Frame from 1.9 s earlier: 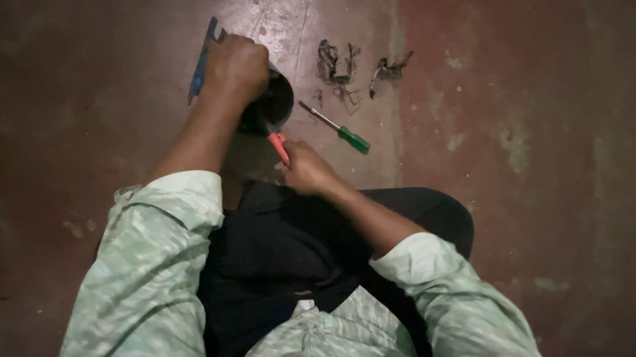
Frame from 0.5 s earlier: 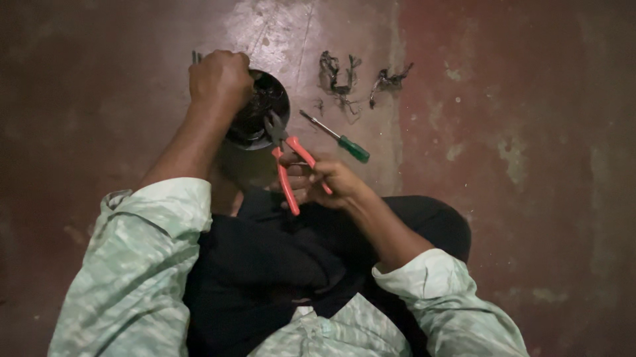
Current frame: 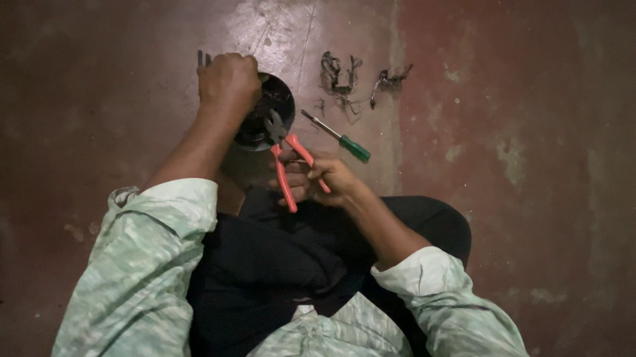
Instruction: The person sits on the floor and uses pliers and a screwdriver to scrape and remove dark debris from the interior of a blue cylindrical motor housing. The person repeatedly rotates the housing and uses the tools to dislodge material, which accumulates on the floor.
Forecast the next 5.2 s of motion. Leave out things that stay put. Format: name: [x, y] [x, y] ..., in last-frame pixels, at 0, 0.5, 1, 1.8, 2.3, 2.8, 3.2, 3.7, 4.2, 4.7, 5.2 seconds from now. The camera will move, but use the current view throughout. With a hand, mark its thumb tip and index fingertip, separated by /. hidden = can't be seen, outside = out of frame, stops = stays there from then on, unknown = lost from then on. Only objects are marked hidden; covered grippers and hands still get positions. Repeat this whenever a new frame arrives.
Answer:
blue cylindrical motor housing: [260, 109] [262, 111] [263, 98] [215, 87] [206, 91] [207, 85] [213, 84] [213, 85] [248, 105] [267, 106] [255, 101]
orange-handled pliers: [286, 153] [286, 150] [275, 157] [318, 138] [351, 115] [352, 124] [350, 126] [369, 108] [358, 139] [345, 141] [349, 137]
fuzzy clump of dark burnt wire: hidden hidden hidden [295, 79] [348, 70] [347, 96] [351, 86] stops
left hand: [250, 75]/[247, 75] [260, 78]/[252, 77] [273, 69]/[263, 64] [204, 52]/[189, 54] [202, 60]/[177, 50] [186, 84]/[153, 88] [207, 78]/[186, 83] [196, 85]/[183, 78] [236, 88]/[236, 58] [258, 82]/[240, 77] [234, 90]/[216, 86]
right hand: [314, 175]/[279, 156] [298, 172]/[283, 159] [287, 184]/[282, 154] [328, 170]/[323, 142] [349, 134]/[349, 124] [355, 128]/[343, 123] [360, 132]/[339, 121] [380, 128]/[359, 101] [368, 171]/[353, 135] [360, 177]/[340, 143] [362, 165]/[342, 134]

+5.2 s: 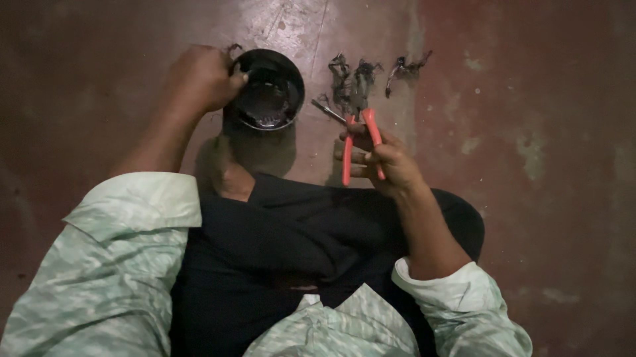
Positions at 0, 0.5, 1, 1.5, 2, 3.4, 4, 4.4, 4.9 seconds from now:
blue cylindrical motor housing: [265, 90] [265, 89] [265, 89] [265, 89] [265, 89] [288, 118] [282, 94] stops
orange-handled pliers: [360, 128] [364, 126] [361, 127] [362, 124] [371, 116] [352, 167] [294, 167] [291, 154] [289, 148]
left hand: [244, 79]/[227, 75] [271, 113]/[271, 106] [268, 109]/[270, 105] [274, 96]/[273, 100] [256, 49]/[255, 32] [278, 96]/[258, 56] [282, 90]/[251, 44] stops
right hand: [372, 157]/[352, 125] [376, 156]/[354, 124] [374, 159]/[352, 126] [375, 158]/[354, 124] [392, 138]/[359, 114] [381, 202]/[342, 165] [324, 186]/[284, 166] [318, 169]/[283, 152] [295, 163]/[281, 154]

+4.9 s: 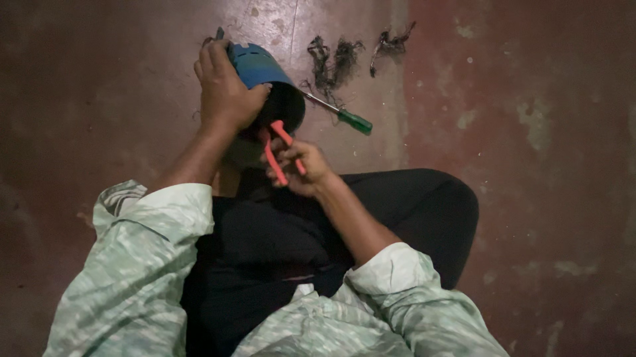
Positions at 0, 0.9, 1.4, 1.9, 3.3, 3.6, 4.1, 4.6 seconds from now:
orange-handled pliers: [276, 141] [296, 155] [338, 120] [290, 158] [291, 151] [343, 115] [301, 148] [276, 143]
left hand: [264, 86]/[225, 42] [264, 80]/[224, 37] [263, 80]/[219, 37] [257, 63]/[220, 40] [250, 59]/[221, 38] [247, 57]/[219, 36] [248, 58]/[220, 37] [257, 61]/[228, 37]
right hand: [284, 156]/[269, 148] [307, 192]/[297, 167] [340, 149]/[330, 120] [322, 182]/[283, 161] [308, 190]/[293, 168] [349, 154]/[333, 124] [334, 178]/[295, 155] [299, 153]/[265, 143]

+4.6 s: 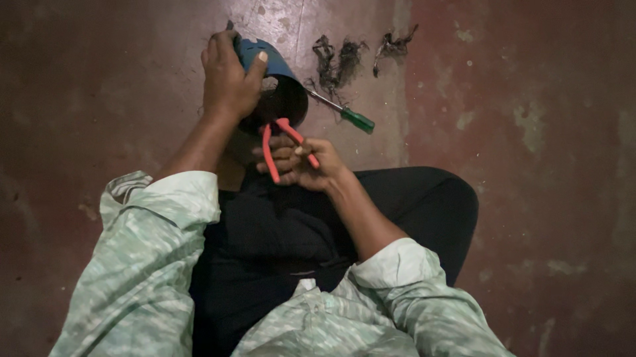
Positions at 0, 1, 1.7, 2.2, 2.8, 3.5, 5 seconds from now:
blue cylindrical motor housing: [268, 86] [262, 89] [254, 92] [255, 92] [252, 90] [257, 88] [260, 87]
orange-handled pliers: [279, 139] [328, 127] [324, 151] [299, 168] [295, 168] [298, 171] [298, 143]
left hand: [263, 58]/[235, 33] [248, 51]/[223, 35] [229, 50]/[213, 42] [235, 54]/[214, 43] [231, 51]/[211, 40] [240, 48]/[219, 36] [246, 49]/[222, 32]
right hand: [302, 149]/[267, 139] [343, 166]/[318, 126] [333, 185]/[316, 160] [307, 196]/[295, 180] [299, 195]/[290, 182] [307, 197]/[294, 180] [306, 171]/[291, 156]

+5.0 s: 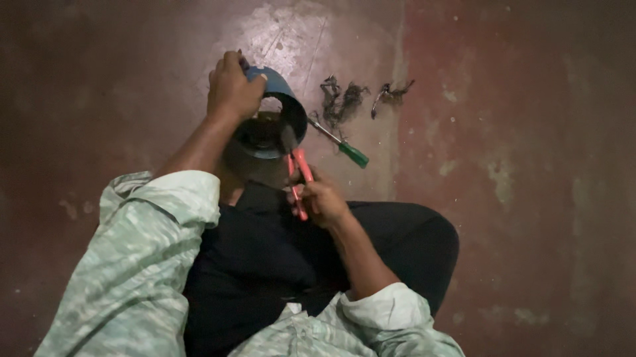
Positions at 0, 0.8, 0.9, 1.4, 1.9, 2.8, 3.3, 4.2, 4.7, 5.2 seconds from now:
orange-handled pliers: [296, 168] [290, 180] [290, 181] [290, 181] [290, 182] [287, 184] [287, 183] [291, 175] [283, 185] [275, 189]
right hand: [300, 195]/[287, 179] [294, 204]/[285, 192] [295, 204]/[286, 189] [293, 206]/[283, 184] [293, 206]/[283, 192] [292, 208]/[283, 194] [292, 208]/[280, 195] [301, 201]/[286, 174] [290, 210]/[276, 200] [288, 214]/[270, 198]

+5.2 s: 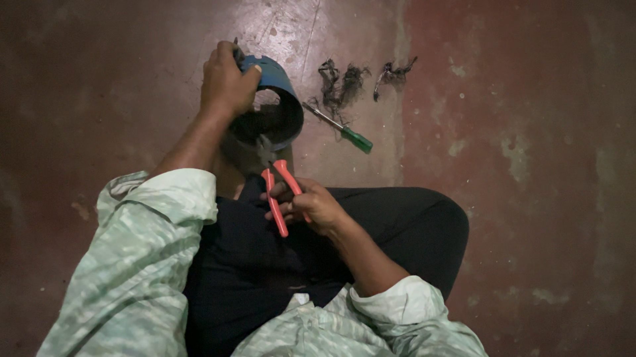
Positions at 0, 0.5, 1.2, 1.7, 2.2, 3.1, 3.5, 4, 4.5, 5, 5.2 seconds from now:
blue cylindrical motor housing: [263, 102] [255, 107] [243, 97] [243, 91] [250, 92] [252, 92] [253, 96] [256, 104] [252, 106] [243, 98] [236, 96]
orange-handled pliers: [278, 179] [288, 174] [288, 173] [286, 174] [286, 181] [287, 182] [320, 163] [313, 138] [310, 147] stops
left hand: [255, 71]/[235, 54] [236, 52]/[228, 56] [208, 48]/[204, 53] [204, 49]/[199, 57] [218, 45]/[204, 49] [222, 47]/[209, 47] [234, 52]/[223, 45] [245, 62]/[250, 45] [252, 65]/[253, 50] [228, 76]/[204, 64] [222, 71]/[204, 58]
right hand: [292, 205]/[274, 189] [303, 205]/[283, 176] [300, 202]/[281, 179] [297, 205]/[278, 183] [297, 210]/[280, 184] [299, 212]/[282, 191] [322, 189]/[317, 171] [309, 153]/[319, 137] [296, 105]/[303, 98] [263, 110]/[274, 112] [260, 119]/[266, 111]

